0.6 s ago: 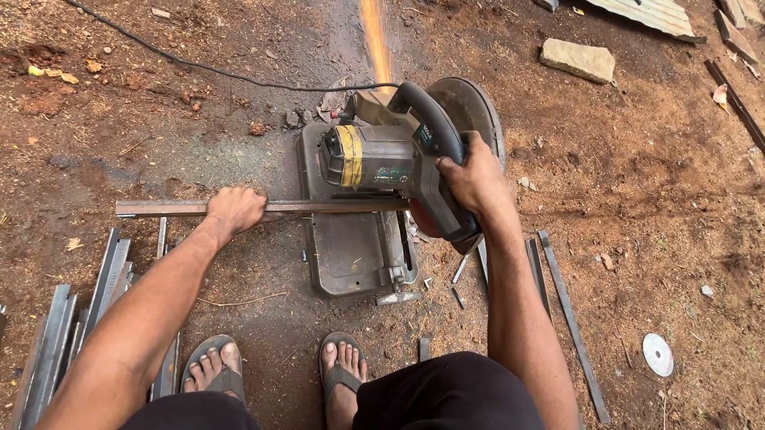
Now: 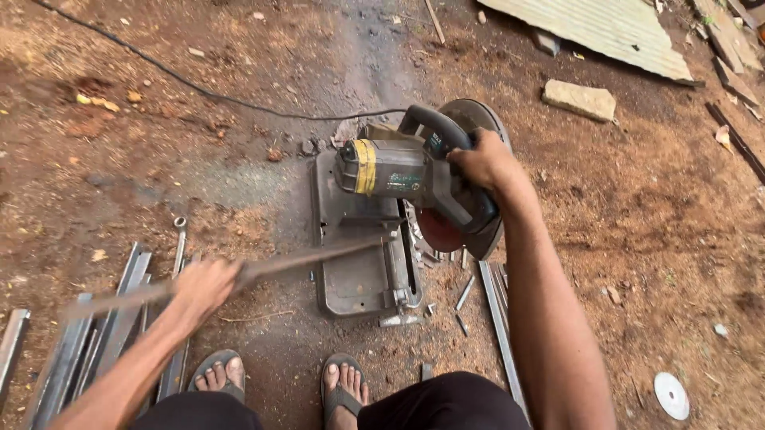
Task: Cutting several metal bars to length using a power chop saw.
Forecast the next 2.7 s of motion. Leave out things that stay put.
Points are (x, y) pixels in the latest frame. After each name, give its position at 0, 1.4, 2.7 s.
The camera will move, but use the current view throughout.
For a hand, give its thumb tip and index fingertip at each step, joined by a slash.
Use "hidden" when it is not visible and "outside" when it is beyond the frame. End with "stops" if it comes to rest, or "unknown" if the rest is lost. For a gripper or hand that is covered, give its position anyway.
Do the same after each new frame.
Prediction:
long steel angle bar: (233, 276) (271, 261) (268, 224)
chop saw cutting head with handle: (428, 173) (425, 150) (414, 169)
left hand: (247, 278)/(233, 258) (264, 271)/(250, 261) (265, 218)/(266, 210)
right hand: (451, 153)/(462, 140) (449, 110)/(444, 98) (433, 167)/(446, 147)

